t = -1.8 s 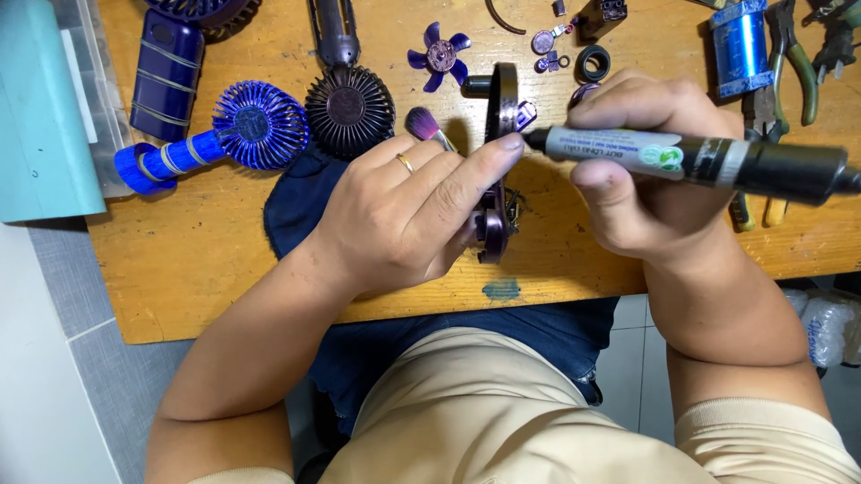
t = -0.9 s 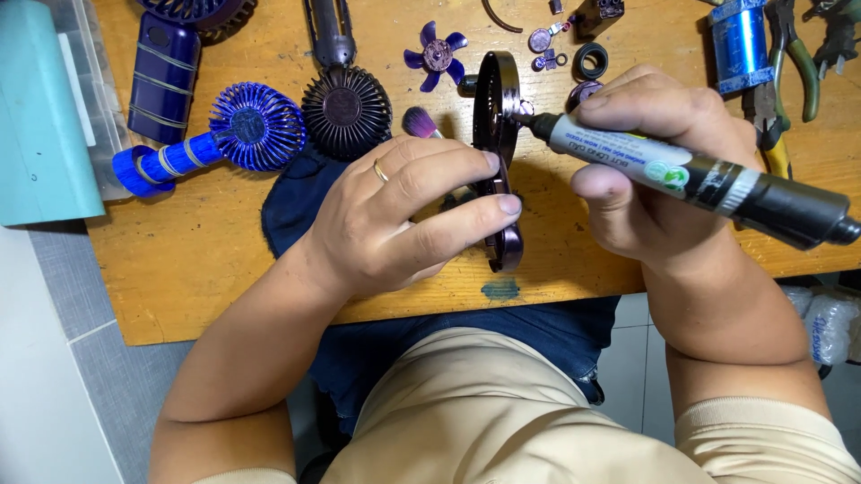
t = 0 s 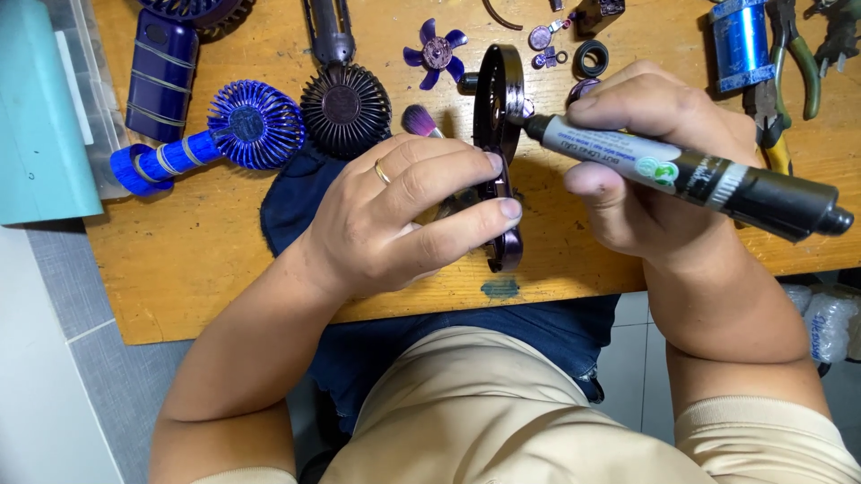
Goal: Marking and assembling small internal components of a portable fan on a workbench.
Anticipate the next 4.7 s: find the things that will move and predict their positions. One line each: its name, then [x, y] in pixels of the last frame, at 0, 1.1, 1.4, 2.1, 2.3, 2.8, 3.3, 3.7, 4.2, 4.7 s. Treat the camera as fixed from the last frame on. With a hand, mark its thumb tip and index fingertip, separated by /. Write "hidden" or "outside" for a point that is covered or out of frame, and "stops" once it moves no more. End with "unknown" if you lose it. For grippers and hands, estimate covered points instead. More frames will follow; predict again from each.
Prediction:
black permanent marker: [679, 172] [663, 195] [668, 198] [680, 182] [678, 184] [698, 166] [698, 170] [697, 189] [675, 201] [659, 212]
left hand: [470, 202]/[512, 206] [469, 203]/[507, 204] [455, 199]/[497, 203] [452, 207]/[504, 198] [462, 201]/[504, 198] [456, 204]/[504, 200] [452, 206]/[505, 199] [452, 204]/[500, 203] [472, 198]/[494, 198] [464, 210]/[477, 187]
right hand: [575, 179]/[581, 111] [557, 191]/[571, 133] [557, 195]/[570, 137] [572, 182]/[578, 125] [568, 186]/[569, 137] [591, 167]/[590, 113] [591, 172]/[588, 120] [580, 187]/[580, 137] [565, 202]/[563, 150] [548, 218]/[552, 164]

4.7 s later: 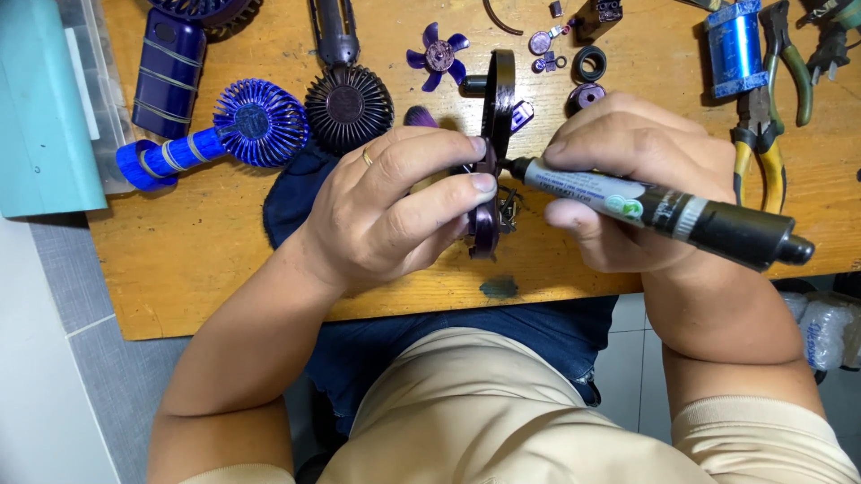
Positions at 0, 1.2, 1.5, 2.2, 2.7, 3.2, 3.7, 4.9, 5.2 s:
black permanent marker: [654, 207] [670, 199] [666, 204] [666, 202] [659, 193] [650, 195] [635, 213] [646, 201] [644, 206]
dark purple fan housing half: [494, 155] [492, 154] [490, 154] [477, 154] [469, 154] [472, 156] [464, 150] [464, 148] [455, 142]
left hand: [464, 205]/[478, 182] [466, 197]/[485, 183] [466, 207]/[482, 183] [471, 205]/[454, 144] [475, 207]/[442, 113] [471, 210]/[449, 124] [477, 203]/[437, 106] [476, 201]/[434, 100] [467, 175]/[429, 77]
right hand: [547, 212]/[551, 161] [564, 201]/[567, 144] [559, 203]/[558, 155] [567, 209]/[564, 154] [559, 204]/[553, 154] [550, 208]/[547, 155] [540, 231]/[537, 174] [547, 217]/[541, 175] [548, 222]/[538, 169]

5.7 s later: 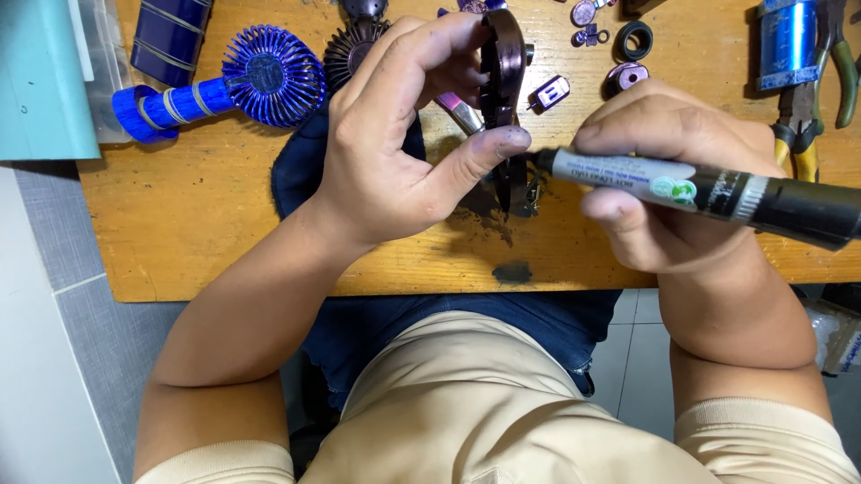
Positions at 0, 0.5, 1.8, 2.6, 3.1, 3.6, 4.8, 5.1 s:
black permanent marker: [702, 190] [711, 182] outside hidden hidden hidden hidden hidden
dark purple fan housing half: [503, 110] [507, 116] [469, 79] [456, 63] [449, 62] [446, 61] [445, 60] [421, 56]
left hand: [523, 136]/[485, 26] [525, 150]/[484, 37] [467, 80]/outside [435, 22]/outside [431, 14]/outside [425, 3]/outside [428, 15]/outside [387, 1]/outside
right hand: [585, 198]/[582, 143] [599, 187]/[591, 137] [826, 57]/outside unknown

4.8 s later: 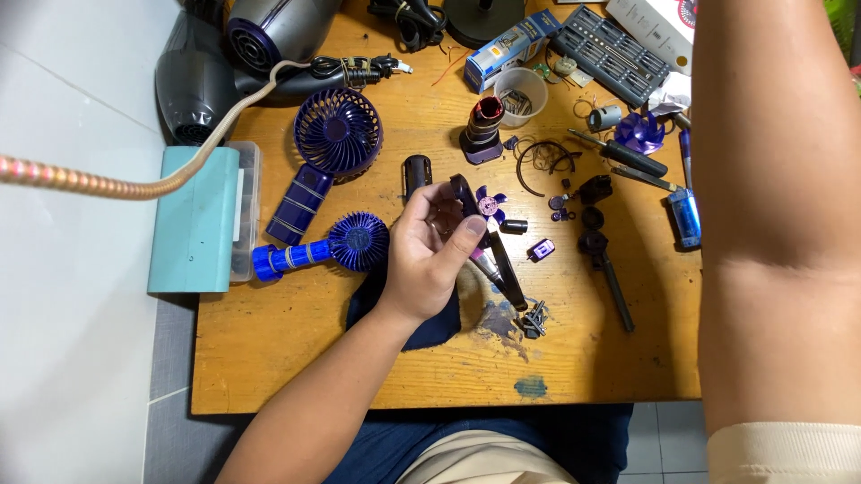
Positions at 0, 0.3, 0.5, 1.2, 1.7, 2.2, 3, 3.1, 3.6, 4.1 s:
black permanent marker: hidden hidden [583, 231] [541, 229] [601, 220] [577, 261] [598, 296] [598, 297] [573, 282] [559, 280]
dark purple fan housing half: [488, 242] [475, 240] [477, 240] [489, 254] [485, 253] [477, 229] stops
black marker cap: [514, 226] [514, 226] [514, 226] [513, 238] [572, 202] [523, 256] [523, 271] [524, 273] [501, 275] [491, 272]
left hand: [481, 222]/[467, 194] [461, 217]/[452, 198] [453, 210]/[449, 191] [489, 225]/[486, 198] [480, 222]/[475, 193] [526, 265]/[520, 229] [519, 260]/[527, 272] [520, 261]/[529, 273] [539, 283]/[544, 267] [542, 288]/[525, 275]

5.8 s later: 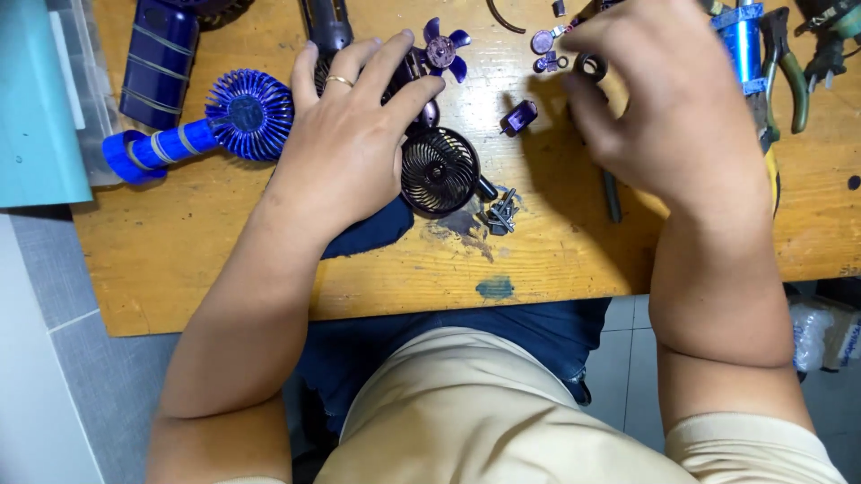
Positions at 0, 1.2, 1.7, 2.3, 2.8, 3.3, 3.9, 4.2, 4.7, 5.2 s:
dark purple fan housing half: [428, 137] [481, 127] [392, 59] stops
small blue-purple motor: [519, 117] [523, 82] [518, 82] [480, 138] [477, 128] [476, 132] [473, 132] [455, 124] [464, 130] [459, 160]
small black motor end cap: hidden hidden hidden hidden [500, 127] [500, 132] [512, 126] [521, 108] [538, 113] [576, 63]
makeup brush with pink bristles: [484, 188] [509, 71] [521, 80] stops
left hand: [380, 138]/[434, 83] [422, 122]/[420, 108] [370, 96]/[364, 101] [486, 157]/[498, 134] [476, 145]/[486, 96] [468, 147]/[480, 106] [473, 147]/[481, 110] [456, 141]/[458, 98] [463, 149]/[467, 114] [458, 176]/[449, 160]
right hand: [563, 70]/[570, 39] [533, 114]/[522, 51] [521, 101]/[517, 43] [481, 163]/[498, 120] [488, 146]/[499, 108] [494, 151]/[504, 112] [510, 149]/[514, 101] [519, 128]/[522, 87] [532, 138]/[547, 88] [572, 67]/[588, 41]

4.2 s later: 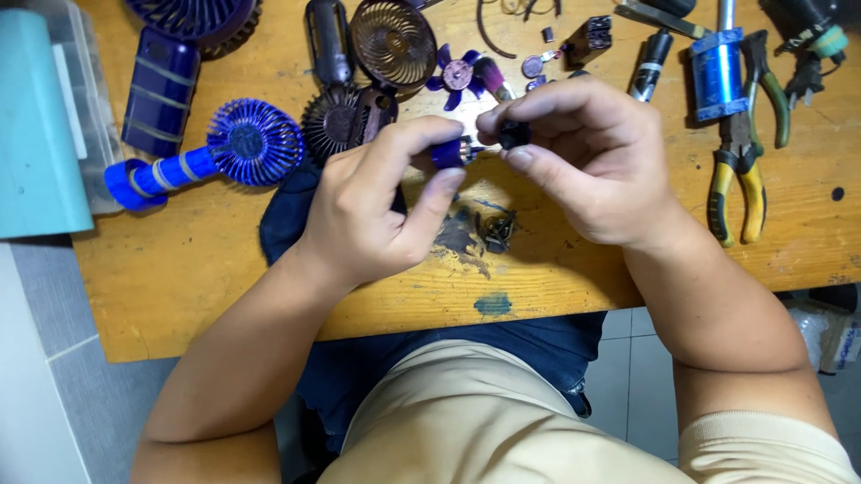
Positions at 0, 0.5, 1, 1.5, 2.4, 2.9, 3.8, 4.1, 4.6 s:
small blue-purple motor: [449, 153] [458, 158] [454, 180] hidden hidden hidden [445, 162] stops
small black motor end cap: [513, 134] [529, 139] [564, 91] [489, 183] [471, 164] [461, 151] [483, 205] [471, 232] [461, 234]
slim gray metal tool: [602, 220] [602, 220] [602, 220] [608, 181] [620, 108] [643, 55] [636, 101] [653, 136] [679, 189]
left hand: [451, 168]/[452, 128] [458, 174]/[461, 140] [454, 195]/[444, 180] [487, 194]/[506, 179] [476, 185]/[486, 152] [469, 172]/[476, 132] [485, 226]/[484, 196] [481, 246]/[440, 232] [476, 240]/[437, 232]
right hand: [512, 153]/[513, 115] [524, 162]/[537, 115] [561, 95]/[574, 71] [497, 185]/[494, 163] [637, 130]/[650, 136] [640, 69]/[611, 53] [606, 105]/[622, 110] [513, 183]/[557, 193] [518, 150]/[558, 169]

